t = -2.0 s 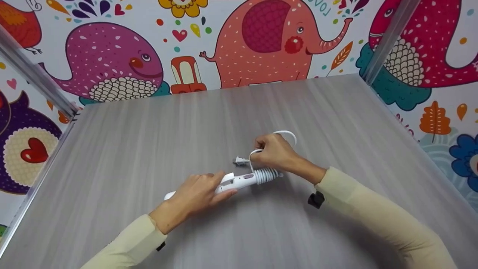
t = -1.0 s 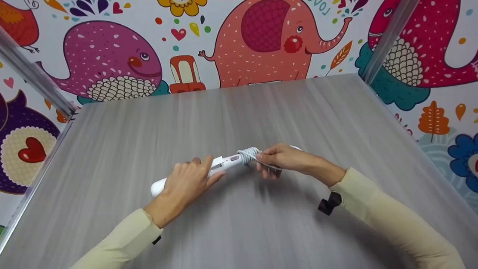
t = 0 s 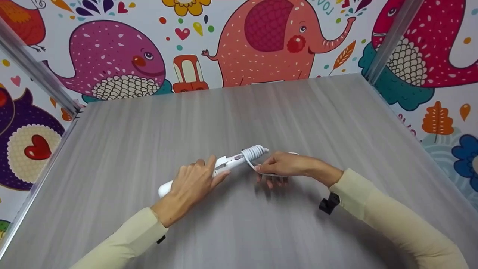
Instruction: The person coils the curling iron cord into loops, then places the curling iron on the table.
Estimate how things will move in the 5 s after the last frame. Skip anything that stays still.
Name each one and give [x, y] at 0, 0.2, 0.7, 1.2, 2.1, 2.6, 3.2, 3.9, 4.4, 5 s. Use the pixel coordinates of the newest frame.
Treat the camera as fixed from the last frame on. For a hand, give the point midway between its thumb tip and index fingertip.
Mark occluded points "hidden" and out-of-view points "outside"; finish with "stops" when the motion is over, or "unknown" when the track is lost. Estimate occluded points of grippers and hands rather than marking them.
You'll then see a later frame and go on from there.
white curling iron with cord: [214, 169] [215, 168] [221, 170] [229, 178] [229, 185] [224, 179] [221, 177] [212, 169] [216, 164] [227, 173]
left hand: [218, 172] [218, 172] [223, 176] [229, 183] [232, 190] [227, 183] [225, 180] [215, 171] [217, 169] [229, 179]
right hand: [257, 179] [259, 181] [263, 177] [263, 174] [258, 173] [255, 159] [256, 160] [248, 168] [253, 177] [261, 176]

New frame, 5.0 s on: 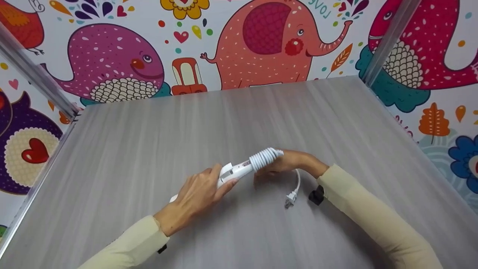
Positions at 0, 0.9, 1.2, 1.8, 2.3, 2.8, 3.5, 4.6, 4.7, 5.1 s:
white curling iron with cord: [226, 176] [230, 188] [226, 186] [221, 182] [218, 175] [220, 168] [228, 177] [231, 189] [229, 187] [226, 180]
left hand: [228, 181] [232, 192] [228, 190] [224, 186] [220, 179] [222, 173] [228, 182] [234, 192] [233, 190] [229, 183]
right hand: [260, 178] [252, 176] [250, 174] [248, 169] [251, 174] [250, 179] [259, 180] [255, 174] stops

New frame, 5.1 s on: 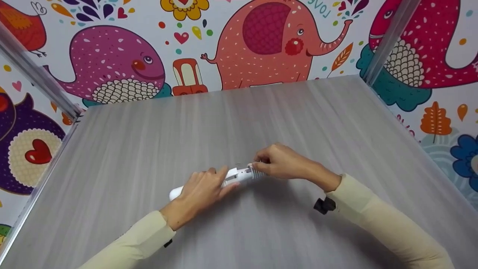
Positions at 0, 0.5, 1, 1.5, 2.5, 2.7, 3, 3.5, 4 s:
white curling iron with cord: [226, 180] [222, 173] [225, 174] [233, 182] [238, 187] [237, 180] [234, 171] [233, 164] [233, 160]
left hand: [230, 183] [225, 176] [227, 178] [233, 187] [242, 190] [240, 184] [238, 176] [237, 166] [237, 163]
right hand: [253, 173] [254, 181] [253, 191] [257, 188] [254, 173] [252, 166] [251, 158] [251, 150] [252, 146]

